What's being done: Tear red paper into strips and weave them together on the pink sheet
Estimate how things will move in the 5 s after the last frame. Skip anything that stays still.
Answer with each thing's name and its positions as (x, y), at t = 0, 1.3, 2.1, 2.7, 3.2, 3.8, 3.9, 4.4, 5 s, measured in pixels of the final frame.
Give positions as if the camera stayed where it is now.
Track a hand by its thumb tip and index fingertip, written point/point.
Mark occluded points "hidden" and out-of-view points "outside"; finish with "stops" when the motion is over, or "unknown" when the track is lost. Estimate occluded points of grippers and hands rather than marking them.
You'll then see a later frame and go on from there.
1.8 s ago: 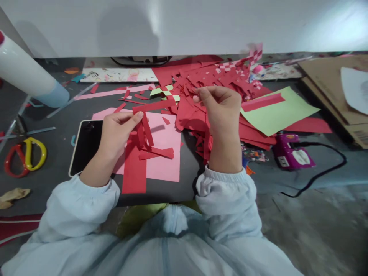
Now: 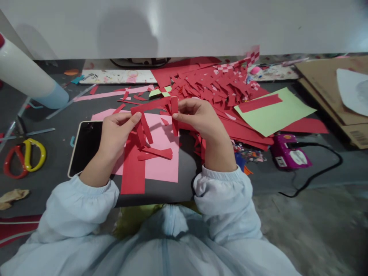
woven red paper strip piece: (143, 120) (131, 115) (133, 119) (134, 117) (136, 114) (150, 119) stops
folded red paper strip: (175, 116) (162, 133) stops
folded red paper strip: (158, 152) (144, 153) (144, 153) (154, 146) (168, 127) (197, 89) (194, 90) (186, 92) (185, 92)
left hand: (142, 113)/(138, 126) (130, 102)/(127, 110) (129, 106)/(128, 114) (130, 102)/(130, 112) (133, 106)/(131, 110) (148, 121)/(149, 124) (148, 121)/(149, 123) stops
right hand: (171, 116)/(174, 112) (144, 160)/(142, 155) (147, 158)/(145, 162) (148, 152)/(149, 153) (165, 121)/(169, 106) (206, 89)/(203, 87) (201, 90)/(199, 89) (195, 91)/(204, 95) (191, 93)/(199, 95)

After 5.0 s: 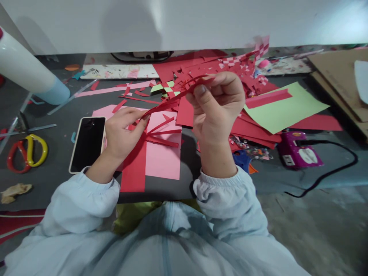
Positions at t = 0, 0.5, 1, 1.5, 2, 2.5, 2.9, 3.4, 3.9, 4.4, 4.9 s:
woven red paper strip piece: (148, 114) (149, 115) (148, 116) (149, 118) (150, 118) (149, 120) (147, 120) (148, 120) (146, 124) (145, 126) (139, 122)
folded red paper strip: (187, 84) (167, 87) (163, 107) (161, 109) (159, 117) (155, 120) (153, 121) (156, 126) (151, 134) (150, 135) (146, 132)
left hand: (147, 117)/(151, 116) (148, 117)/(151, 115) (150, 117)/(153, 113) (148, 118)/(152, 115) (150, 119)/(151, 119) (151, 119)/(152, 117) (149, 115)/(149, 116) (156, 118)/(154, 114) (156, 120)/(151, 124) (155, 121)/(150, 124) (148, 113)/(144, 115)
right hand: (194, 85)/(203, 88) (184, 90)/(193, 83) (165, 102)/(165, 95) (165, 106)/(157, 98) (163, 107)/(161, 111) (158, 109)/(157, 113) (158, 110)/(158, 113) (156, 104)/(160, 112) (158, 113)/(161, 108) (162, 108)/(162, 108) (153, 113)/(159, 108)

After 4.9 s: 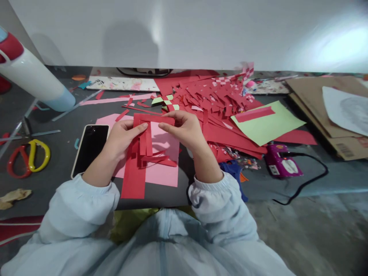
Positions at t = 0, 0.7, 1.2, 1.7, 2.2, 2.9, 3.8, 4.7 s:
woven red paper strip piece: (143, 132) (143, 135) (142, 135) (142, 134) (142, 135) (143, 137) (135, 127) (147, 138)
folded red paper strip: (158, 155) (158, 155) (158, 155) (158, 155) (158, 155) (158, 155) (147, 155) (185, 105)
folded red paper strip: (149, 141) (149, 140) (147, 140) (149, 139) (149, 139) (150, 142) (142, 132) (154, 142)
left hand: (152, 125)/(148, 125) (152, 125)/(149, 129) (151, 125)/(150, 130) (151, 125)/(151, 130) (152, 126)/(151, 133) (153, 127)/(153, 133) (138, 111)/(138, 118) (157, 136)/(155, 133)
right hand: (156, 124)/(161, 119) (160, 121)/(163, 125) (160, 118)/(163, 128) (161, 117)/(165, 124) (163, 115)/(163, 117) (160, 124)/(160, 122) (153, 154)/(152, 153) (185, 102)/(185, 113)

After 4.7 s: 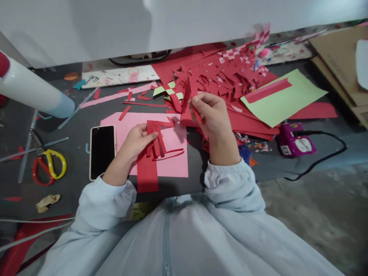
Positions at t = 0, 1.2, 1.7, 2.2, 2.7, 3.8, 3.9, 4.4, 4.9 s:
woven red paper strip piece: (154, 136) (152, 133) (153, 130) (155, 129) (157, 133) (154, 131) (154, 131) (146, 134) (155, 132)
folded red paper strip: (190, 96) (169, 118) (171, 115) (170, 114) (165, 121) (161, 127) (162, 131) (161, 120) (161, 120)
folded red paper strip: (168, 155) (168, 155) (168, 155) (168, 155) (168, 155) (168, 155) (168, 155) (165, 156) (171, 133)
left hand: (164, 133)/(160, 128) (144, 129)/(144, 127) (149, 132)/(150, 132) (153, 135)/(155, 136) (149, 134)/(154, 129) (155, 126)/(152, 122) (155, 126)/(152, 127) (136, 122)/(136, 124) (136, 122)/(137, 123)
right hand: (191, 95)/(191, 105) (164, 120)/(171, 128) (165, 114)/(169, 122) (163, 115)/(172, 123) (160, 122)/(166, 129) (161, 132)/(165, 136) (161, 134)/(166, 136) (166, 160)/(167, 150) (167, 131)/(172, 136)

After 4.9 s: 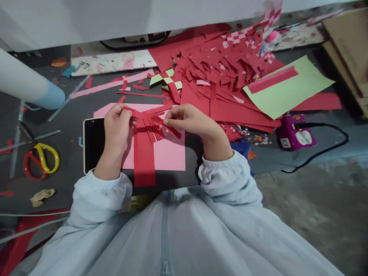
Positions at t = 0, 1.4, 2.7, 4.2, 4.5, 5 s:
folded red paper strip: (167, 126) (155, 113) (156, 155) stops
left hand: (130, 114)/(130, 115) (148, 120)/(146, 125) (145, 154)/(144, 157) stops
right hand: (162, 123)/(168, 129) (164, 115)/(162, 108) (155, 137)/(157, 132) (152, 137)/(152, 137) (153, 131)/(153, 137) (152, 134)/(155, 135)

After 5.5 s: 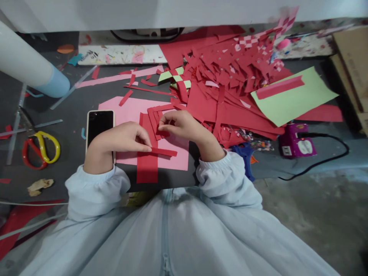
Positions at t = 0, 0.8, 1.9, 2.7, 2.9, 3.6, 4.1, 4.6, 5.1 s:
folded red paper strip: (162, 152) (162, 152) (164, 129) (161, 123) (161, 121) (156, 124) stops
left hand: (151, 151)/(149, 153) (151, 151)/(150, 153) (152, 133)/(150, 138) (149, 127)/(146, 134) (150, 125)/(148, 131) (149, 128)/(147, 130) (147, 128)/(146, 131) (147, 122)/(150, 120) (150, 126)/(155, 126)
right hand: (158, 129)/(161, 131) (160, 139)/(155, 132) (161, 128)/(160, 130) (158, 138)/(155, 125) (160, 139)/(156, 122) (168, 125)/(166, 128) (166, 125)/(164, 129) (165, 122)/(162, 125) (165, 122)/(162, 125)

